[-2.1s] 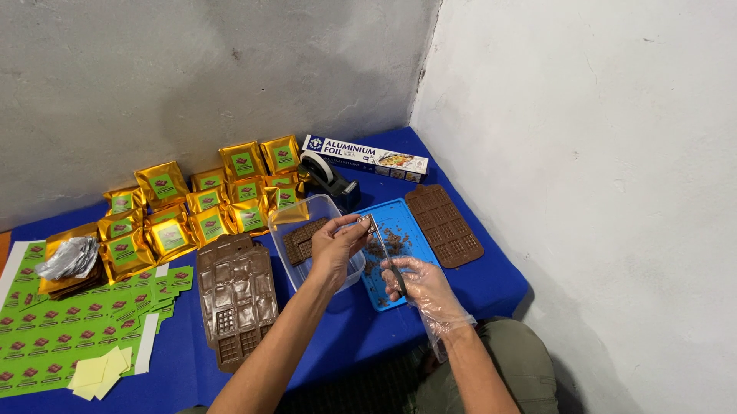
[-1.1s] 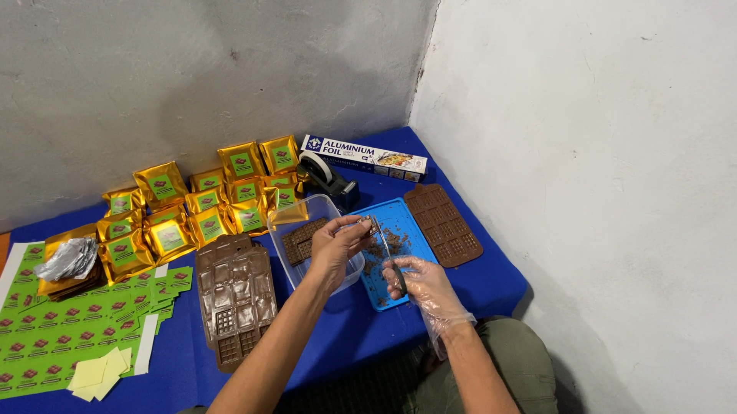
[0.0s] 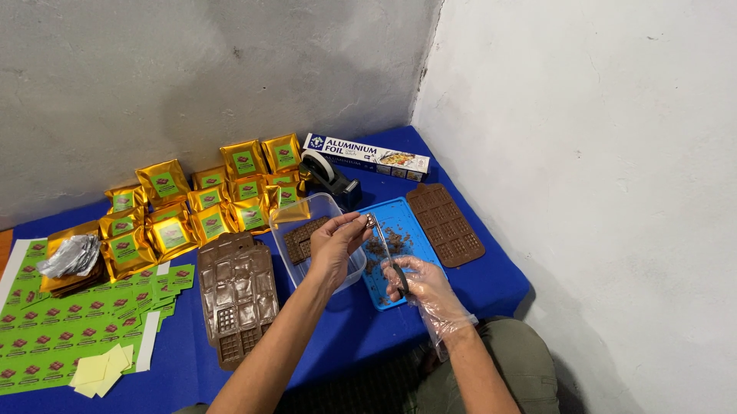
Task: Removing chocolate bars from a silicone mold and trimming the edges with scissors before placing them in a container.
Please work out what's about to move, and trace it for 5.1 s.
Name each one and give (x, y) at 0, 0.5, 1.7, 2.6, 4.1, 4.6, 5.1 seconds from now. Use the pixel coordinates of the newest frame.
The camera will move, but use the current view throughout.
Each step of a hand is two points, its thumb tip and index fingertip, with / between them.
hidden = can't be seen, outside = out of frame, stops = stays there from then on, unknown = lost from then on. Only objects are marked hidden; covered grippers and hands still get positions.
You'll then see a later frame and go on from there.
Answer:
right hand: (381, 269)/(382, 267) (379, 271)/(381, 266) (386, 266)/(389, 269) (381, 271)/(381, 266) (381, 270)/(383, 267) (380, 270)/(381, 265) (396, 275)/(397, 260)

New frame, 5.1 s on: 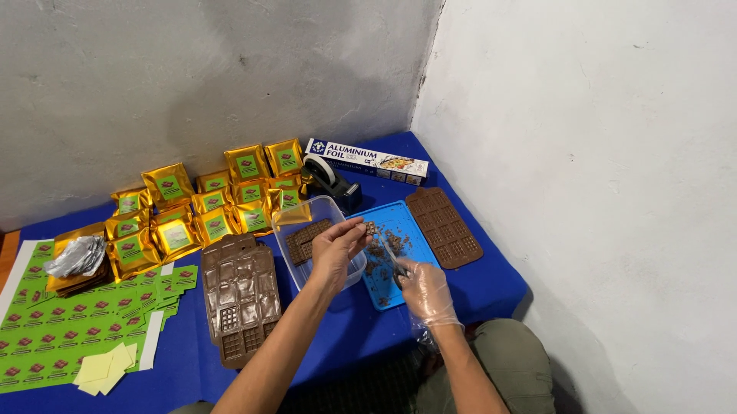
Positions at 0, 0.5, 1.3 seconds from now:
black-handled scissors: (393, 256) (388, 264) (385, 276)
small chocolate bar: (370, 229) (366, 232) (378, 242)
left hand: (366, 228)/(362, 221) (365, 234)/(360, 225) (376, 248)/(369, 235)
right hand: (397, 276)/(397, 261) (397, 282)/(397, 270) (381, 250)/(388, 239)

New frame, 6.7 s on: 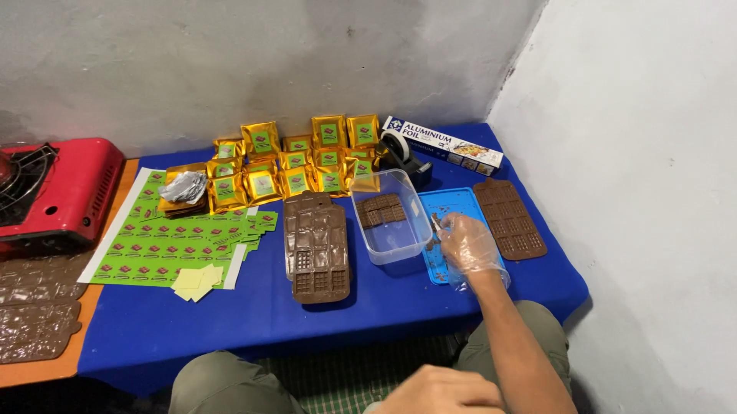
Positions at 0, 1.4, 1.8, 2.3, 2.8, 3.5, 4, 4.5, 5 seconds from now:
brown silicone mold filled with chocolate: (320, 252) (302, 239) (305, 244) (300, 243) (298, 244) (304, 247) stops
left hand: outside (299, 267)/(281, 263) (308, 268)/(294, 259) (312, 270)/(305, 256) (307, 262)/(309, 255) stops
right hand: (443, 232)/(444, 229) (331, 271)/(336, 253) (333, 277)/(334, 253) (320, 262)/(322, 246) (313, 268)/(314, 243) (324, 258)/(339, 234) stops

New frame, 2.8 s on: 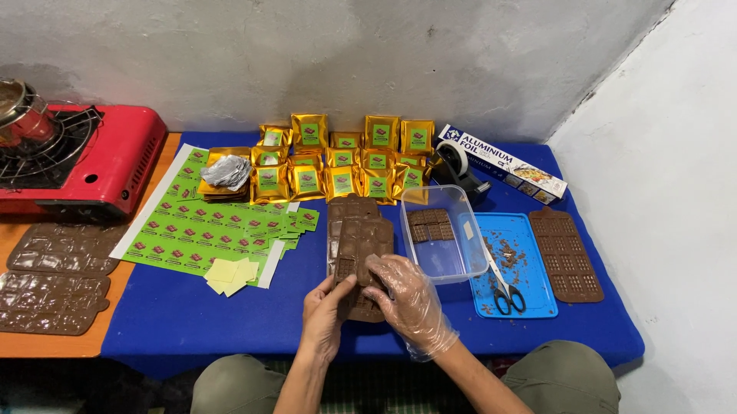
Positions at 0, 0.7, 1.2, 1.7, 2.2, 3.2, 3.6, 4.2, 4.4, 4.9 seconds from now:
right hand: (364, 288)/(369, 261) (376, 278)/(390, 251) (376, 280)/(387, 251) (376, 279)/(387, 251) (376, 280)/(386, 251) (377, 282)/(385, 254) (377, 282)/(384, 253) (380, 279)/(377, 255) (376, 291)/(387, 255) (365, 288)/(371, 251)

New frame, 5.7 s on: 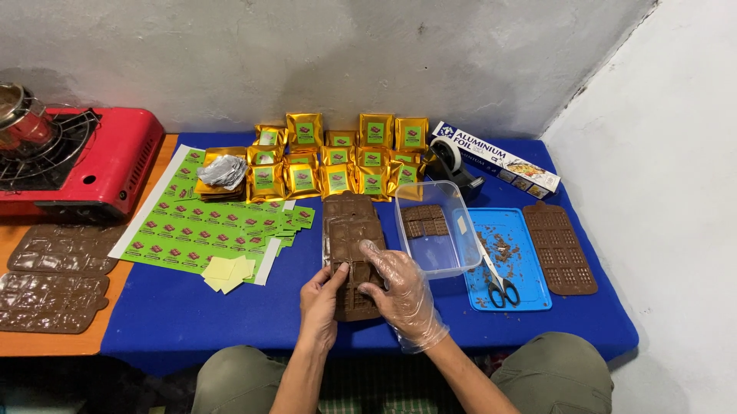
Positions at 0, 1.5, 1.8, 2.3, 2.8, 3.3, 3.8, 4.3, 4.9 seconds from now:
black-handled scissors: (495, 277) (495, 277) (495, 277) (494, 267) (492, 271) (509, 277) (532, 278) stops
small chocolate bar: (362, 271) (489, 260) (495, 262) (477, 248) (469, 248) (493, 237) (506, 224) (507, 230) (507, 230)
left hand: (346, 266)/(347, 260) (489, 249)/(482, 250) (486, 260)/(480, 251) (480, 250)/(481, 242) (471, 250)/(469, 245) (497, 237)/(491, 226) (509, 222)/(507, 213) (509, 226)/(506, 218) (508, 227)/(506, 220)
right hand: (356, 284)/(363, 244) (506, 257)/(501, 260) (511, 261)/(508, 247) (498, 294)/(500, 279) (499, 294)/(500, 275) (501, 296)/(504, 287) (527, 286)/(511, 280) stops

